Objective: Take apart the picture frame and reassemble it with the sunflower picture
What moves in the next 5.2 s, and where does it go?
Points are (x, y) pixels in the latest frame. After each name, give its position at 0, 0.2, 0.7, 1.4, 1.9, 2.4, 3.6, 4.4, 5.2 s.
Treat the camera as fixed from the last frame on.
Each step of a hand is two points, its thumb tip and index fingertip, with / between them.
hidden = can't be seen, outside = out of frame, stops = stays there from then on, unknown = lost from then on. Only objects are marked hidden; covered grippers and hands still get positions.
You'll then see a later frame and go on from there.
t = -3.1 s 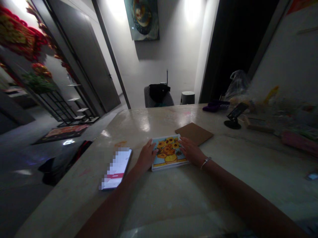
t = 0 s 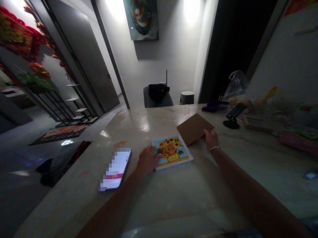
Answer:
brown backing board with stand: (190, 128) (188, 125) (168, 143) (171, 146) (171, 149) stops
white picture frame: (172, 153) (172, 152) (168, 165) (173, 164) (173, 166) (172, 165) (172, 165) (171, 154) (172, 154)
sunflower picture: (171, 151) (171, 150) (170, 162) (170, 162) hidden hidden hidden hidden hidden
left hand: (159, 154)/(157, 148) (159, 154)/(156, 148) (156, 153)/(156, 148) (154, 152)/(154, 147) (154, 152)/(156, 147) (154, 152)/(157, 147) (154, 152)/(155, 146) (155, 151)/(155, 146) (161, 166)/(155, 147)

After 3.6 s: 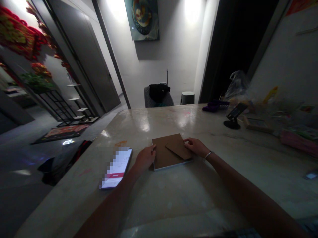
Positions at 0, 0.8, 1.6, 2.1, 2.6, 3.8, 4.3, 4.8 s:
white picture frame: (172, 165) (172, 153) (172, 153) (172, 153) (171, 154) (172, 149) stops
left hand: (154, 151)/(156, 145) (156, 150)/(156, 146) (161, 165)/(156, 146) (160, 162)/(156, 147) (157, 157)/(158, 149) (157, 146)/(149, 130) (159, 151)/(154, 134) (156, 145)/(156, 149)
right hand: (185, 145)/(182, 142) (183, 141)/(179, 138) (187, 158)/(179, 142) (187, 154)/(180, 144) (186, 148)/(181, 144) (186, 140)/(185, 126) (181, 146)/(179, 132) (175, 152)/(173, 146)

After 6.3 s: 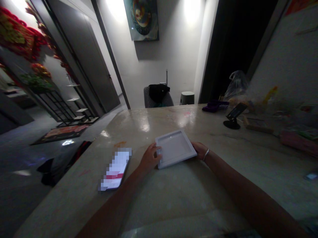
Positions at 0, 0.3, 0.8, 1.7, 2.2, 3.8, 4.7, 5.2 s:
white picture frame: (175, 148) (172, 155) (172, 156) (174, 154) (172, 149) (178, 152) (173, 154) (173, 153)
left hand: (159, 155)/(161, 148) (156, 155)/(159, 153) (151, 141)/(156, 154) (154, 144)/(158, 146) (154, 144)/(157, 142) (167, 160)/(168, 150) (159, 149)/(163, 148) (161, 145)/(163, 148)
right hand: (183, 142)/(181, 146) (186, 143)/(189, 148) (186, 137)/(186, 150) (183, 143)/(187, 148) (181, 144)/(182, 145) unknown

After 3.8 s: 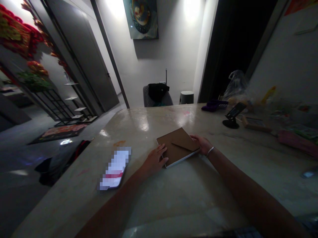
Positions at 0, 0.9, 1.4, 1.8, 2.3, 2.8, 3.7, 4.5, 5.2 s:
brown backing board with stand: (177, 145) (173, 149) (173, 149) (171, 149) (169, 155) (174, 157) (176, 159) (172, 157) (172, 157)
white picture frame: (178, 150) (173, 152) (173, 151) (171, 152) (169, 157) (174, 159) (176, 160) (172, 159) (173, 158)
left hand: (167, 159)/(168, 148) (159, 147)/(163, 146) (161, 143)/(163, 146) (161, 144)/(163, 146) (152, 140)/(152, 137) (154, 139)/(156, 139) (156, 139)/(161, 141) (156, 140)/(156, 141) (156, 142)/(156, 140)

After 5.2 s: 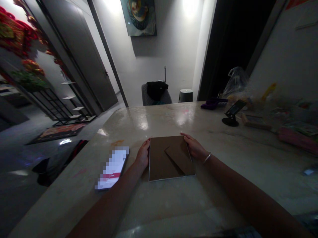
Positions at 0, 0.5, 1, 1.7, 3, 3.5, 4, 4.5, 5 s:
brown backing board with stand: (170, 157) (169, 147) (171, 138) (171, 138) (167, 140) (196, 128) (196, 130) (195, 132) (196, 133)
white picture frame: (170, 158) (169, 149) (170, 150) (170, 150) (168, 156) (169, 146) stops
left hand: (153, 141)/(153, 140) (152, 141)/(152, 138) (155, 143)/(157, 142) (153, 143)/(157, 141) (159, 146)/(157, 138) (152, 150)/(156, 142) stops
right hand: (183, 137)/(181, 133) (182, 139)/(178, 140) (186, 136)/(181, 137) (186, 136)/(182, 136) (178, 143)/(175, 139) (192, 133)/(189, 132) unknown

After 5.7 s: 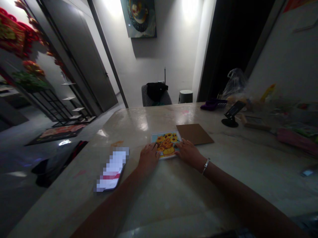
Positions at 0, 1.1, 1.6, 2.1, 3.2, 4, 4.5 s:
sunflower picture: (166, 145) (167, 145) (167, 145) (166, 138) (165, 142) (167, 144) (167, 145)
right hand: (175, 153)/(175, 146) (172, 155)/(172, 146) (171, 153)/(172, 146) (179, 143)/(177, 143) (183, 139)/(182, 138) (180, 145)/(181, 148) (180, 146)/(181, 147)

